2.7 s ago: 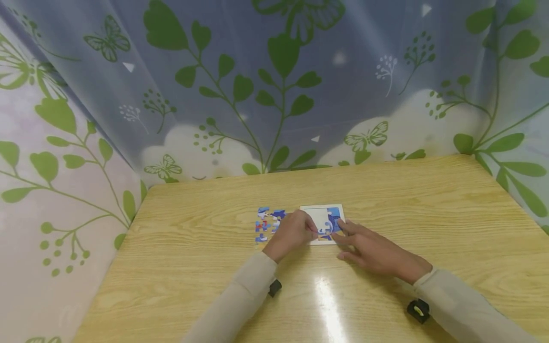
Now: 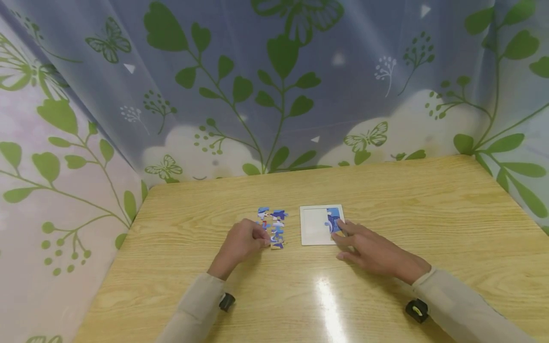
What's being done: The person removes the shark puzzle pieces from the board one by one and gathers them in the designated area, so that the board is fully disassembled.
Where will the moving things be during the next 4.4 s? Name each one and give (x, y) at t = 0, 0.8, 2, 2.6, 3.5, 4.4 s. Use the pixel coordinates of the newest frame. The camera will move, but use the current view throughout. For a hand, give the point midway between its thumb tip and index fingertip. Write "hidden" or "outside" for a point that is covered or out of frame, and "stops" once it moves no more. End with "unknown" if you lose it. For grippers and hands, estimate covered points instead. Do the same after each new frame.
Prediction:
light blue corner puzzle piece: (334, 212) (334, 212) (334, 212) (334, 212) (326, 208) (294, 210)
left hand: (269, 240) (271, 237) (322, 214) (327, 214) (321, 210) (291, 212)

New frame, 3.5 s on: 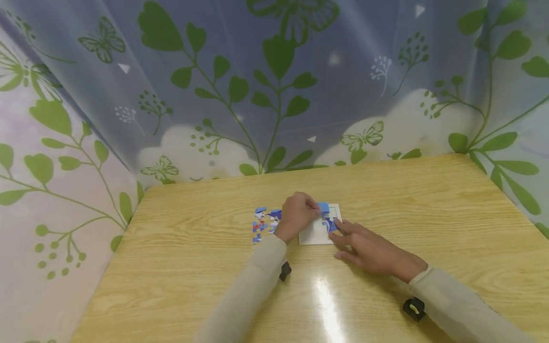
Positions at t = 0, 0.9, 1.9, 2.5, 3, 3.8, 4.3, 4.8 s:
light blue corner puzzle piece: (323, 208) (291, 210) (291, 215) hidden hidden hidden hidden hidden
left hand: (318, 209) (288, 212) (287, 213) (309, 218) (322, 221) stops

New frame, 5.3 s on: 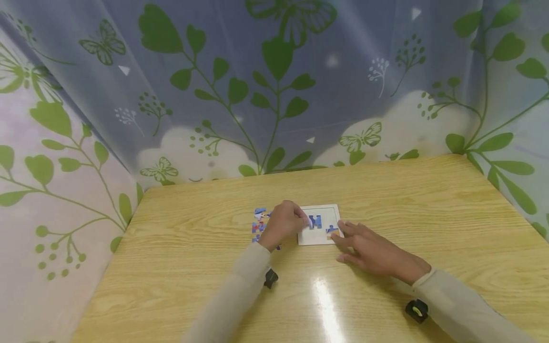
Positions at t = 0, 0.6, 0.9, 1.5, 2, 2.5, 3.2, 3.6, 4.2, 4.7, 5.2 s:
dark blue shark puzzle piece: (314, 222) (290, 223) (289, 225) stops
orange and blue corner puzzle piece: (332, 233) (332, 233) (332, 233) (332, 233) (332, 233) (332, 233) (333, 233) (333, 232) (330, 231) (314, 227) (293, 238)
left hand: (305, 219) (283, 220) (279, 224) (282, 226) (285, 223) (307, 224) (325, 229) (325, 229) (322, 225) (307, 221) (287, 231)

